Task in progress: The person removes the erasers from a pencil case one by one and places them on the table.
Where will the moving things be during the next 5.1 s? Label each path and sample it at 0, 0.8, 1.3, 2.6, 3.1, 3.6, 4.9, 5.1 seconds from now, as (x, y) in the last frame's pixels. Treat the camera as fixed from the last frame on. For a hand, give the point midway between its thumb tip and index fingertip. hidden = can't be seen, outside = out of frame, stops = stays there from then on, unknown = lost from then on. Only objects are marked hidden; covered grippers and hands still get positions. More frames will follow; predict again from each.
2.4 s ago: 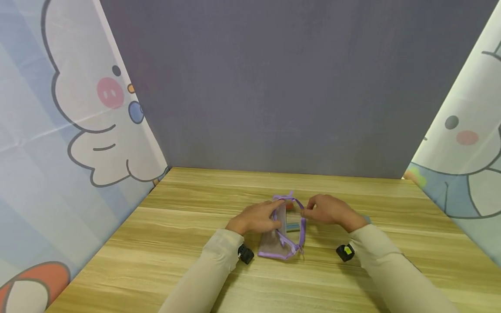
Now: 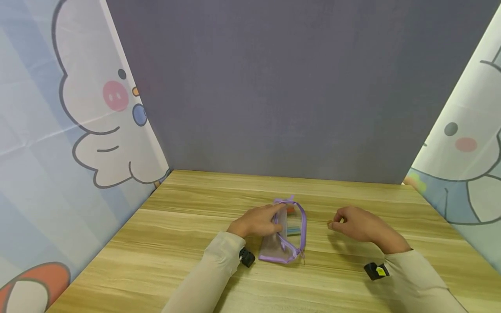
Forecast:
right hand: (335, 231) (345, 235) (349, 236) (364, 239) (368, 240) (367, 238) (355, 234) (354, 234)

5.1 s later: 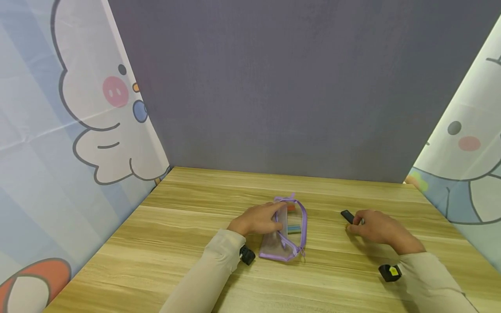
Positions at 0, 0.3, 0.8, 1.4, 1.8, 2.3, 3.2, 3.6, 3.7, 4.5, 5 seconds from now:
right hand: (355, 233) (355, 234) (355, 234) (357, 228) (351, 225) (340, 224) (315, 224) (311, 225) (310, 225) (301, 226) (299, 228)

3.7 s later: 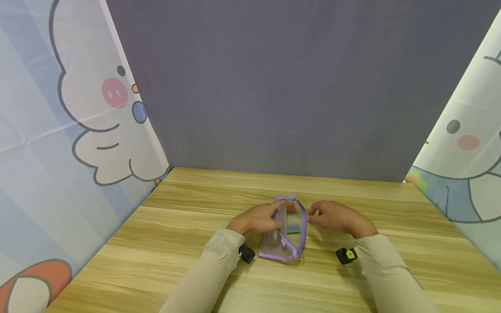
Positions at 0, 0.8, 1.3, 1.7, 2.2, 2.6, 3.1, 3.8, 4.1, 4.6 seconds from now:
right hand: (309, 224) (300, 225) (298, 227) (296, 229) (293, 230) (292, 231) (293, 235) stops

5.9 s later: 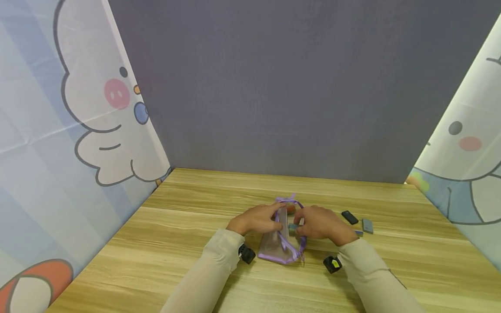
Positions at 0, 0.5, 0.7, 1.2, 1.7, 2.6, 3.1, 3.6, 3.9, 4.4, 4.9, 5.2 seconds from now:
teal striped eraser: (294, 229) (296, 228) (298, 228) (303, 227) (306, 226) (313, 224) (315, 224) (317, 222) (319, 222) (325, 224) (329, 222) (332, 223)
right hand: (297, 235) (301, 234) (303, 234) (307, 234) (310, 233) (316, 231) (319, 230) (321, 230) (323, 230) (329, 232) (334, 230) (337, 231)

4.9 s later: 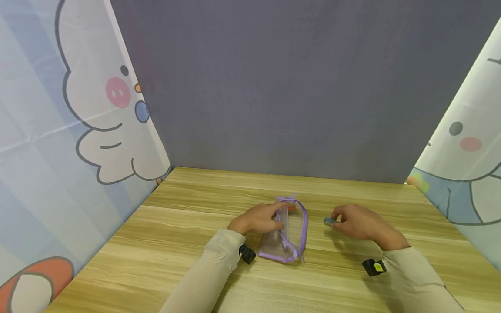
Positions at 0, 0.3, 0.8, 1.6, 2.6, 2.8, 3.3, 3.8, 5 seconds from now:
teal striped eraser: (330, 222) (333, 222) (338, 223) (350, 228) (371, 236) stops
right hand: (334, 230) (338, 230) (344, 230) (363, 235) (380, 243) (381, 245) (384, 245) unknown

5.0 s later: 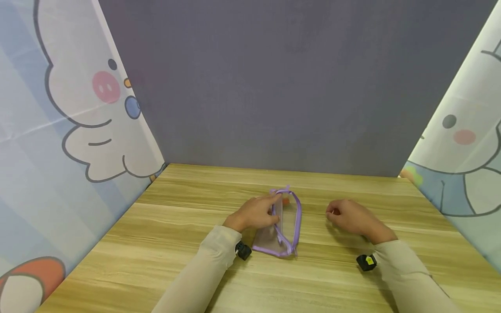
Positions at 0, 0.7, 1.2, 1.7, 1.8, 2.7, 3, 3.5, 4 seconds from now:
right hand: (329, 219) (322, 223) (320, 226) (319, 226) (318, 226) (308, 227) (301, 224) (294, 214) (293, 208)

